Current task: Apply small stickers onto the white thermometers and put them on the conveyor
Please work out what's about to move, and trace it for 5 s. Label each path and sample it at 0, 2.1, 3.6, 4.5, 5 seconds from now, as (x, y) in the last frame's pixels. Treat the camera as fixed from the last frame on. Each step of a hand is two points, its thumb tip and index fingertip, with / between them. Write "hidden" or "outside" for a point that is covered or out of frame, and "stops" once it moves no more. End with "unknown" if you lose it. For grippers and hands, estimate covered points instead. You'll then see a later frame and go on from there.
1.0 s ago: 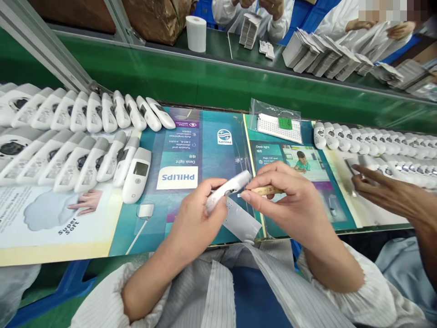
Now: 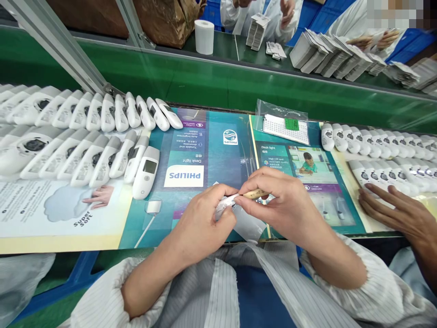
white thermometer: (226, 204) (320, 165) hidden hidden hidden
white thermometer: (146, 172) (163, 161) (214, 185) (226, 205) (227, 205)
white sticker sheet strip: (247, 225) (247, 225) (234, 185) (239, 214) (239, 214)
left hand: (227, 207)/(240, 201) (170, 173)/(163, 161) (217, 184)/(215, 173) (232, 207)/(237, 201) (233, 207)/(238, 200)
right hand: (241, 197)/(239, 201) (328, 169)/(332, 164) (236, 191)/(239, 193) (239, 200)/(239, 203) (240, 199)/(239, 201)

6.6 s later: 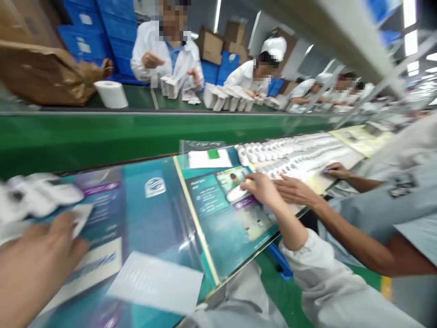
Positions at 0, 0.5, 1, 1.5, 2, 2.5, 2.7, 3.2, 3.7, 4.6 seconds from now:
white thermometer: hidden hidden hidden (98, 284) (90, 282) (100, 308) (100, 314) (105, 316) (98, 315) (169, 265)
small yellow-handled sticker tool: hidden hidden (196, 238) (173, 245) (177, 239) (158, 259) (161, 260) (164, 259) (163, 260) hidden
white sticker sheet strip: (157, 283) (161, 268) (164, 255) (154, 267) (164, 296) stops
right hand: (240, 185)/(242, 181) (253, 191)/(248, 192) (182, 240)/(177, 242) (162, 249)/(162, 250) (157, 248)/(164, 249) (139, 275)/(139, 276) (141, 275)/(142, 279) (145, 275)/(146, 280) (144, 277)/(145, 282) (188, 235)/(195, 225)

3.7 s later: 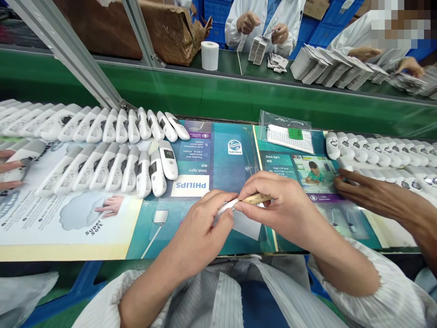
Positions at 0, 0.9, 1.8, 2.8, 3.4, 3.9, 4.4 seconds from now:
white thermometer: (228, 207) (271, 204) (332, 183) (332, 183) hidden hidden hidden
white thermometer: (168, 160) (168, 160) (222, 187) (215, 195) (231, 213) (231, 217) (232, 220)
small yellow-handled sticker tool: (255, 199) hidden (251, 216) (250, 204) (261, 205) stops
white sticker sheet strip: (246, 224) (246, 224) (234, 214) (250, 232) stops
left hand: (231, 208)/(247, 201) (230, 186)/(231, 172) (224, 191)/(221, 174) (219, 194)/(213, 179) (234, 214)/(239, 208) (237, 218)/(244, 213) (238, 218)/(243, 212)
right hand: (239, 203)/(241, 206) (276, 191)/(278, 186) (245, 214)/(238, 215) (240, 203)/(242, 205) (245, 207)/(246, 208) (244, 210)/(246, 213) (243, 210)/(248, 212)

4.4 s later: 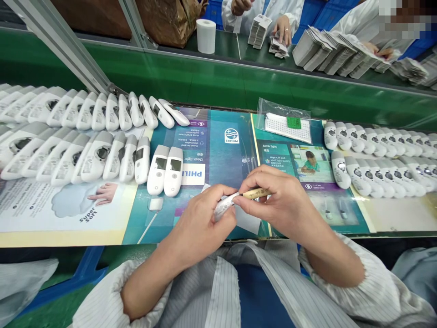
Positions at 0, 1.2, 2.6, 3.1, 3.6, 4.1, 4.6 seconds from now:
white thermometer: (225, 206) (307, 163) (306, 163) (306, 163) hidden hidden hidden
white thermometer: (173, 171) (188, 156) (215, 191) (215, 190) (219, 181) (209, 188) (208, 189)
small yellow-handled sticker tool: (255, 193) hidden (249, 197) (246, 195) (270, 199) (254, 195) (243, 192)
white sticker sheet strip: (244, 219) (244, 219) (244, 219) (244, 219) (244, 219) (234, 191) (245, 231)
left hand: (232, 205)/(238, 199) (181, 167)/(181, 157) (218, 189)/(214, 176) (218, 190)/(215, 175) (223, 182)/(219, 173) (209, 191)/(204, 179) (207, 191)/(204, 179)
right hand: (238, 197)/(242, 199) (311, 155)/(317, 147) (239, 194)/(238, 195) (235, 195)/(236, 198) (251, 198)/(251, 202) (243, 193)/(237, 192) (234, 192)/(233, 193)

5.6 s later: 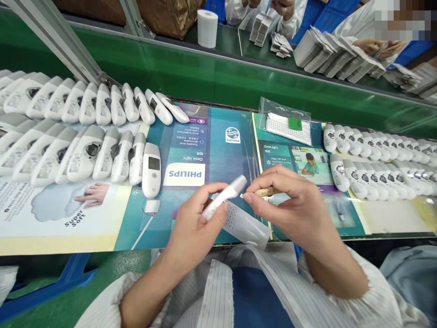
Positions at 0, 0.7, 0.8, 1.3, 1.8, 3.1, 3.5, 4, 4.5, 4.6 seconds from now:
white thermometer: (224, 198) (222, 219) (222, 220) (222, 222) (222, 224) (224, 228) (223, 224) stops
small yellow-handled sticker tool: (264, 192) (253, 208) (253, 208) (251, 211) (250, 212) (252, 212) (251, 210) stops
left hand: (225, 201)/(226, 189) (230, 225)/(236, 221) (230, 226)/(236, 222) (232, 228)/(238, 226) (225, 235)/(235, 230) (227, 240)/(232, 235) (233, 234)/(234, 231) (234, 233)/(233, 229) stops
right hand: (246, 196)/(244, 199) (240, 214)/(240, 222) (240, 216)/(239, 223) (239, 218)/(238, 225) (239, 221)/(238, 227) (244, 222)/(242, 232) (241, 219)/(240, 228) (241, 219)/(240, 227) stops

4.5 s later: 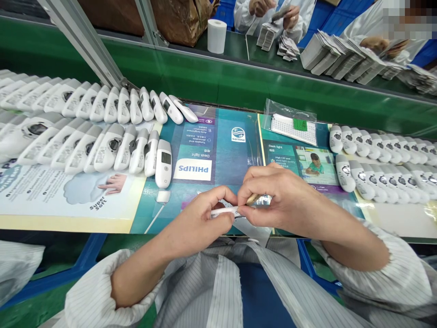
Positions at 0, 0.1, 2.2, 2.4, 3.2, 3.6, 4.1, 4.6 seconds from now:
white thermometer: (226, 211) (226, 211) (339, 162) hidden hidden hidden hidden hidden
white thermometer: (164, 164) (164, 164) (227, 174) (228, 172) (230, 167) (222, 168) (223, 168) (234, 188)
small yellow-handled sticker tool: (252, 199) (252, 199) (256, 226) (248, 203) (276, 183) (255, 186) (253, 185) (263, 182)
white sticker sheet strip: (252, 230) (252, 230) (234, 206) (234, 196) (249, 182) (237, 187) stops
left hand: (236, 217)/(237, 214) (236, 217)/(237, 214) (224, 189)/(221, 177) unknown
right hand: (243, 206)/(243, 212) (244, 206)/(243, 212) (240, 239)/(242, 216) (241, 213)/(239, 196) (274, 183)/(261, 181) (251, 184)/(245, 186) (243, 185)/(244, 187) (248, 185)/(248, 185)

